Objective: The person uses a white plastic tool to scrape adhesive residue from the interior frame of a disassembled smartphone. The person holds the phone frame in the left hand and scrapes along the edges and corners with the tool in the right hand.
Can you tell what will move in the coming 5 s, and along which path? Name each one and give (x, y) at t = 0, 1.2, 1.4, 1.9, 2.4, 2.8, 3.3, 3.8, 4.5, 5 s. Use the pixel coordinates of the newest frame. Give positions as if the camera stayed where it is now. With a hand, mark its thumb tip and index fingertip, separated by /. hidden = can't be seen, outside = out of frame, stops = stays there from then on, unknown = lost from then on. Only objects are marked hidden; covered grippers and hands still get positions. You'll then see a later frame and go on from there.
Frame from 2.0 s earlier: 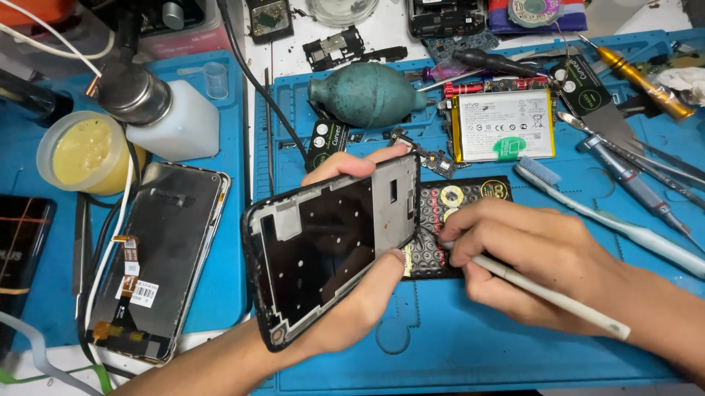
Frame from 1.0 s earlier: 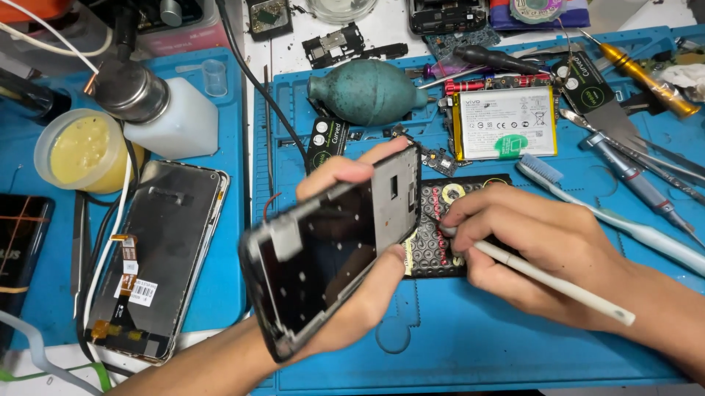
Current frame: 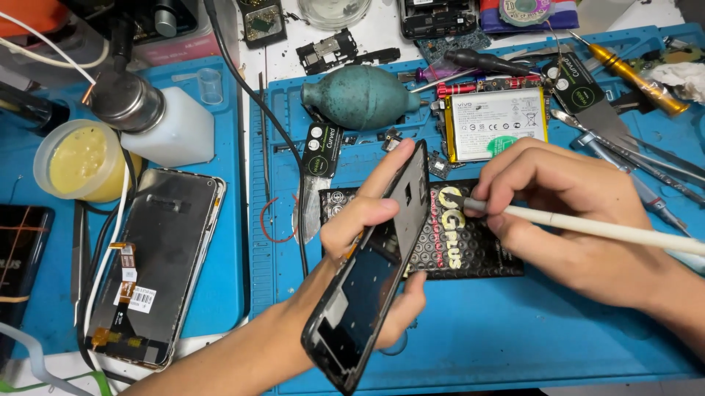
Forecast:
left hand: (418, 269)/(399, 208) (405, 251)/(392, 150) (404, 263)/(397, 158) (401, 240)/(402, 163) (397, 245)/(402, 163) (395, 244)/(400, 163) (392, 242)/(392, 160) stops
right hand: (489, 214)/(491, 221) (468, 230)/(464, 228) (459, 241)/(453, 238) (460, 237)/(457, 234) (463, 230)/(462, 228) (465, 231)/(464, 229) (466, 225)/(463, 223) (462, 227)/(459, 226) stops

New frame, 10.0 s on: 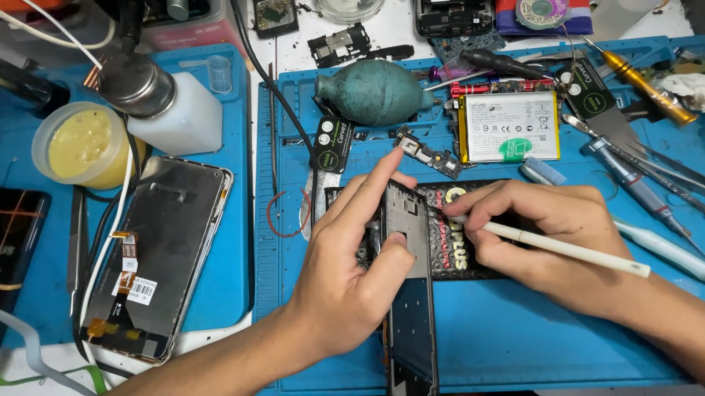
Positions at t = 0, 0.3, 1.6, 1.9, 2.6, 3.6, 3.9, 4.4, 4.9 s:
left hand: (396, 235)/(401, 152) (397, 235)/(400, 152) (396, 236)/(401, 151) (395, 236)/(399, 151) (396, 236)/(400, 152) (376, 205)/(390, 139) (376, 204)/(390, 141) (378, 205)/(394, 145) (378, 210)/(394, 147)
right hand: (470, 234)/(471, 233) (470, 235)/(471, 234) (467, 242)/(467, 241) (467, 244)/(467, 241) (468, 242)/(466, 237) (486, 218)/(511, 200) (486, 220)/(511, 205) (484, 223)/(509, 216) (485, 220)/(506, 216)

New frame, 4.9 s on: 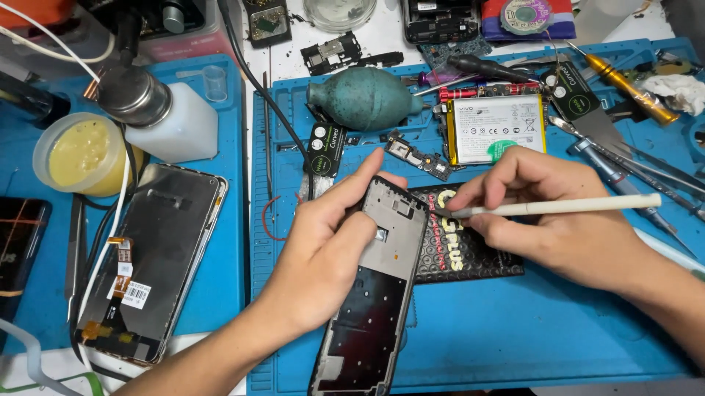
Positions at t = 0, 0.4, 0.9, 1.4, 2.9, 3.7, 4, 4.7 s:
left hand: (368, 212)/(384, 151) (368, 226)/(384, 150) (369, 228)/(382, 153) (380, 239)/(383, 153) stops
right hand: (474, 220)/(493, 216) (471, 224)/(466, 222) (468, 225)/(465, 225) (469, 228)/(468, 228) (463, 235)/(446, 228) (457, 247)/(444, 237) (458, 245)/(447, 235) (453, 243)/(446, 233)

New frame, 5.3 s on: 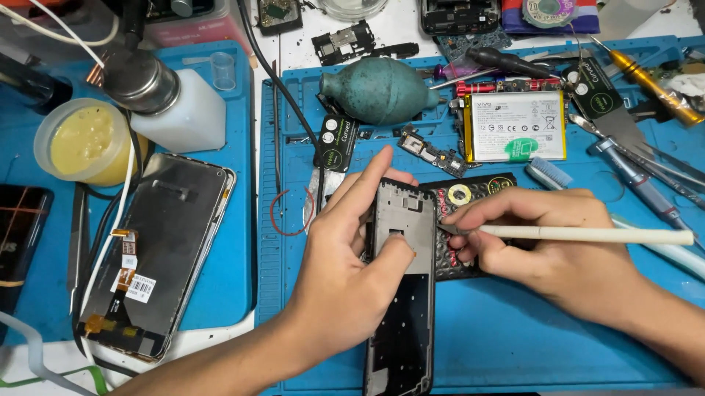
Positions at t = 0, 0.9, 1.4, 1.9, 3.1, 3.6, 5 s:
left hand: (395, 236)/(394, 149) (395, 236)/(392, 151) (396, 238)/(394, 154) (398, 239)/(396, 154) (404, 245)/(417, 155) (405, 245)/(422, 151) (406, 243)/(415, 152)
right hand: (475, 240)/(458, 229) (464, 243)/(459, 235) (469, 239)/(458, 232) (470, 244)/(460, 234) (472, 247)/(476, 243) (469, 240)/(475, 237) (468, 258)/(472, 256)

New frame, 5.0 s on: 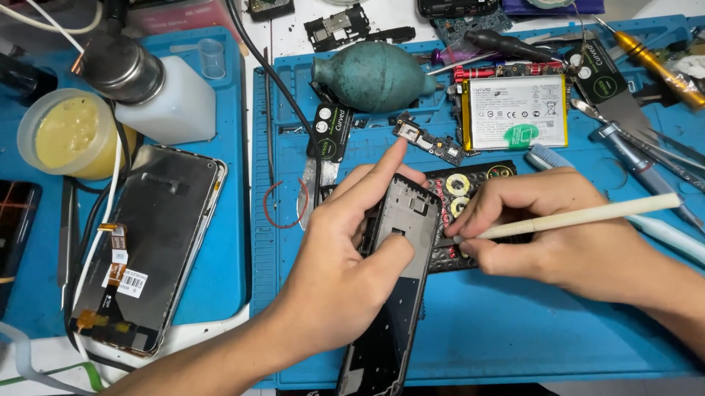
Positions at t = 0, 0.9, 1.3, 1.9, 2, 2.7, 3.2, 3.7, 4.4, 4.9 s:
left hand: (400, 234)/(409, 140) (398, 236)/(407, 140) (400, 237)/(407, 140) (401, 236)/(408, 140) (400, 237)/(408, 140) (399, 239)/(406, 139) (400, 248)/(415, 140) (386, 235)/(387, 130) (384, 232)/(379, 129) (375, 216)/(360, 117)
right hand: (465, 249)/(469, 247) (467, 237)/(475, 236) (471, 234)/(477, 233) (469, 217)/(477, 217) (468, 224)/(475, 220) (464, 226)/(470, 214) (460, 231)/(467, 234) (452, 248)/(455, 243) (459, 253)/(454, 250) (454, 263)/(442, 258)

